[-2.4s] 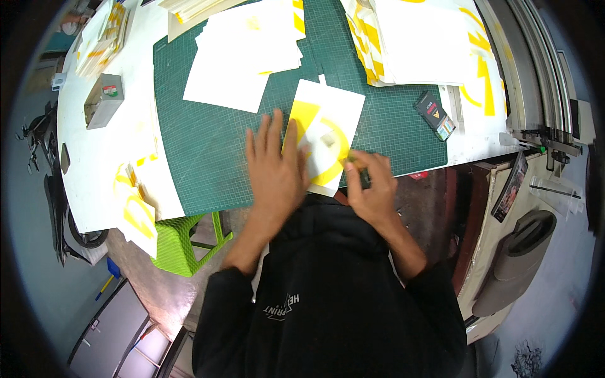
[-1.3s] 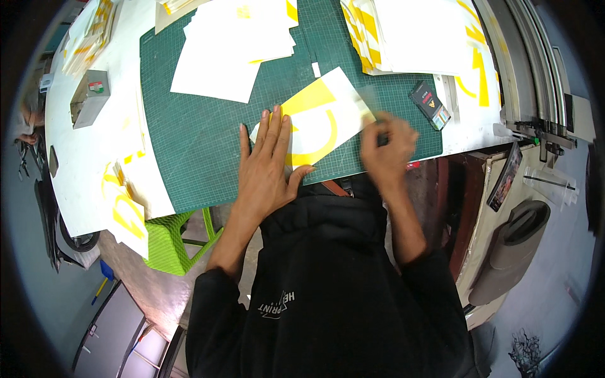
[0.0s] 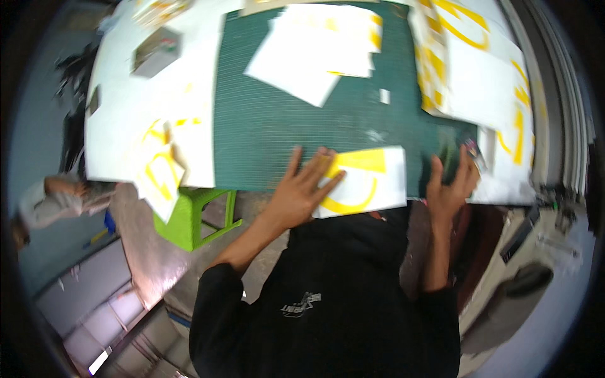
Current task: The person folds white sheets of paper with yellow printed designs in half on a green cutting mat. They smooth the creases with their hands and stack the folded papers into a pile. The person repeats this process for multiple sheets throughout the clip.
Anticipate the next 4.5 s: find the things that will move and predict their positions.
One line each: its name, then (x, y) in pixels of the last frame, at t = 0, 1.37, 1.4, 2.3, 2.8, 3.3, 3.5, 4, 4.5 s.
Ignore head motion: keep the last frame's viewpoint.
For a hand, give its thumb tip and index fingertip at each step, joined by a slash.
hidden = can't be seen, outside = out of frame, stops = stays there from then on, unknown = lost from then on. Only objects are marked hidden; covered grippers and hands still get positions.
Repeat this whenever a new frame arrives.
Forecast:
folded white paper with yellow print: (355, 181) (159, 177) stops
bunch of white sheets with yellow print: (333, 40) (333, 40) (333, 40) (339, 124) (338, 128) (342, 128) (356, 142) (370, 183) (384, 161)
left hand: (325, 199)/(341, 171) (187, 125)/(175, 127) (186, 124)/(172, 129) (291, 106)/(306, 107) (287, 115)/(300, 111) (289, 120)/(299, 118) (301, 129)/(307, 124) (320, 145)/(322, 128) (340, 176)/(340, 167)
right hand: (436, 158)/(462, 146) (368, 144)/(371, 125) (362, 137)/(364, 116) (367, 171)/(360, 162) (410, 143)/(403, 124) (396, 144)/(400, 142) (417, 154)/(419, 151) (416, 202)/(411, 168) (417, 186)/(412, 151)

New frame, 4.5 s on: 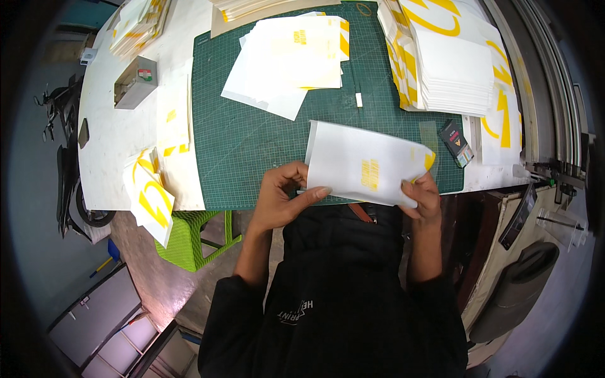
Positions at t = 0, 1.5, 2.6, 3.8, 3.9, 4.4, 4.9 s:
bunch of white sheets with yellow print: (367, 165) (370, 160) (372, 159) (358, 159) (357, 155) (345, 142) (345, 142)
bunch of white sheets with yellow print: (297, 52) (297, 52) (297, 52) (297, 39) (294, 41) (294, 37) (284, 26)
left hand: (321, 187)/(320, 178) (326, 159)/(321, 145) (303, 138)/(309, 130) (290, 88)/(290, 76) (285, 87)/(288, 77) (268, 72)/(262, 75) (260, 70)/(259, 62)
right hand: (403, 186)/(393, 151) (406, 167)/(408, 151) (414, 162)/(412, 148) (423, 156)/(457, 145) (415, 152)/(444, 135) (330, 97)/(339, 79) (338, 93)/(348, 79)

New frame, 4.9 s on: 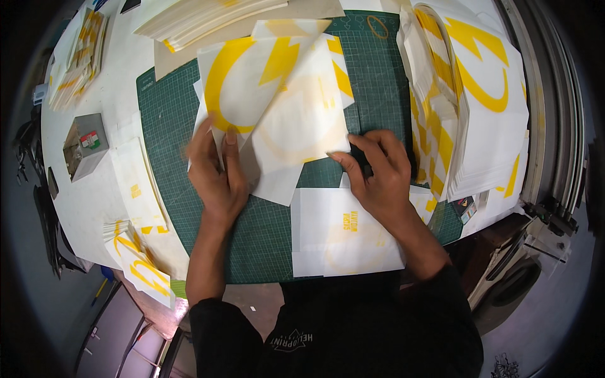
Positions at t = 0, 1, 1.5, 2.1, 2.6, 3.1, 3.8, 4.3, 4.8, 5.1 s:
bunch of white sheets with yellow print: (263, 85) (273, 88) (235, 87) (258, 98) (264, 94) (267, 94) (299, 122) (293, 119) stops
left hand: (231, 135)/(228, 122) (246, 142)/(243, 132) (216, 127)/(222, 121) (248, 134)/(234, 144) (243, 133)/(238, 146) (244, 133)/(238, 144) (267, 158)/(262, 146) (266, 157)/(261, 144) (264, 153)/(259, 142) (264, 161)/(261, 145)
right hand: (339, 155)/(352, 138) (331, 159)/(351, 140) (334, 158)/(350, 135) (335, 160)/(358, 127) (338, 155)/(371, 111) (353, 143)/(351, 136) (359, 147)/(352, 139) (354, 141)/(352, 135) (346, 145)/(352, 130) (343, 147)/(353, 129)

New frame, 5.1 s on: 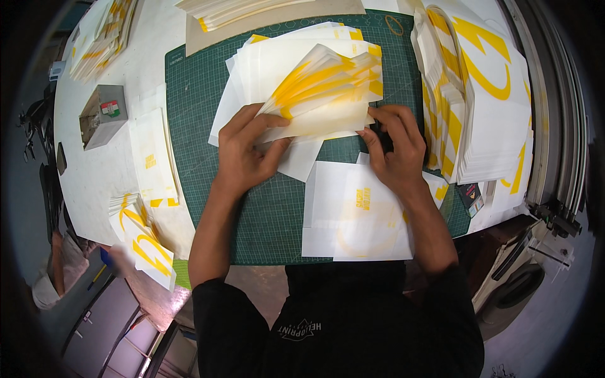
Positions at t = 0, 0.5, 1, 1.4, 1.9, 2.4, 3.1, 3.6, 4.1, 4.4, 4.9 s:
bunch of white sheets with yellow print: (361, 211) (361, 211) (361, 211) (361, 211) (361, 211) (361, 211) (361, 211) (361, 211) (368, 193) (364, 190) (385, 203)
bunch of white sheets with yellow print: (317, 90) (317, 91) (322, 97) (321, 96) (326, 97) (296, 62) (202, 57) (312, 75) (318, 73) (312, 67) (356, 187)
left hand: (284, 138)/(283, 122) (283, 140)/(284, 121) (302, 151)/(287, 122) (292, 140)/(283, 120) (290, 131)/(285, 117) (267, 109)/(260, 108) (213, 108)/(209, 99) (267, 122)/(273, 114) (275, 115)/(274, 108) (266, 114)/(266, 107) (337, 240)/(342, 231)
right hand: (360, 130)/(370, 112) (362, 130)/(371, 112) (367, 136)/(374, 114) (370, 130)/(370, 115) (368, 127)/(376, 110) (377, 127)/(384, 105) (381, 120)/(379, 103) (384, 135)/(388, 119) (397, 244)/(405, 242) (377, 240)/(386, 243) (379, 258)/(385, 264)

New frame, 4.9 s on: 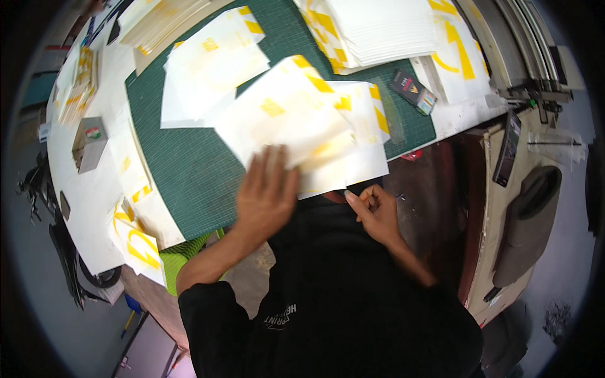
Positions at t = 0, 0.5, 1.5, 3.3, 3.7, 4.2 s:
bunch of white sheets with yellow print: (345, 146) (342, 139) (354, 146) (290, 128) (279, 140) (301, 103)
bunch of white sheets with yellow print: (284, 121) (320, 141) (353, 146) (288, 128) (279, 140) (301, 102)
left hand: (285, 180)/(286, 168) (333, 211)/(336, 183) (327, 123)/(304, 91) (266, 153)/(236, 127) (254, 153)/(250, 142) (263, 127)/(263, 110)
right hand: (348, 197)/(360, 203) (345, 178)/(348, 167) (383, 172)/(376, 161) (327, 131)/(329, 103) (326, 131)/(320, 120) (360, 153)/(352, 122)

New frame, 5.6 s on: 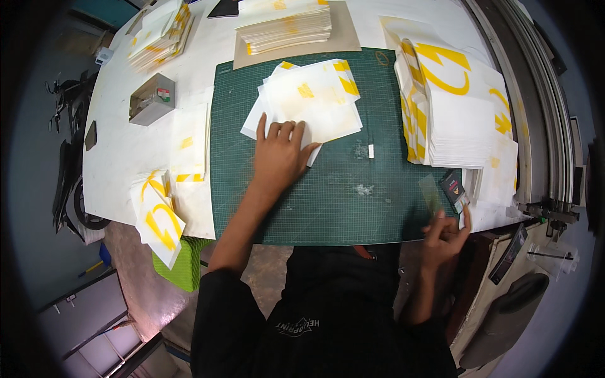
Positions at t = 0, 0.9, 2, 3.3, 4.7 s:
folded white paper with yellow print: (162, 228) (162, 228) (164, 217) (158, 211) (165, 200)
bunch of white sheets with yellow print: (310, 102) (293, 120) stops
bunch of white sheets with yellow print: (310, 102) (293, 120) stops
left hand: (314, 144)/(302, 124) outside (158, 240)/(164, 236) (134, 172)/(125, 187) (148, 212)/(152, 207)
right hand: (440, 212)/(464, 204) (366, 208)/(371, 194) (368, 209)/(371, 197) (362, 213)/(365, 202) (360, 213)/(363, 204)

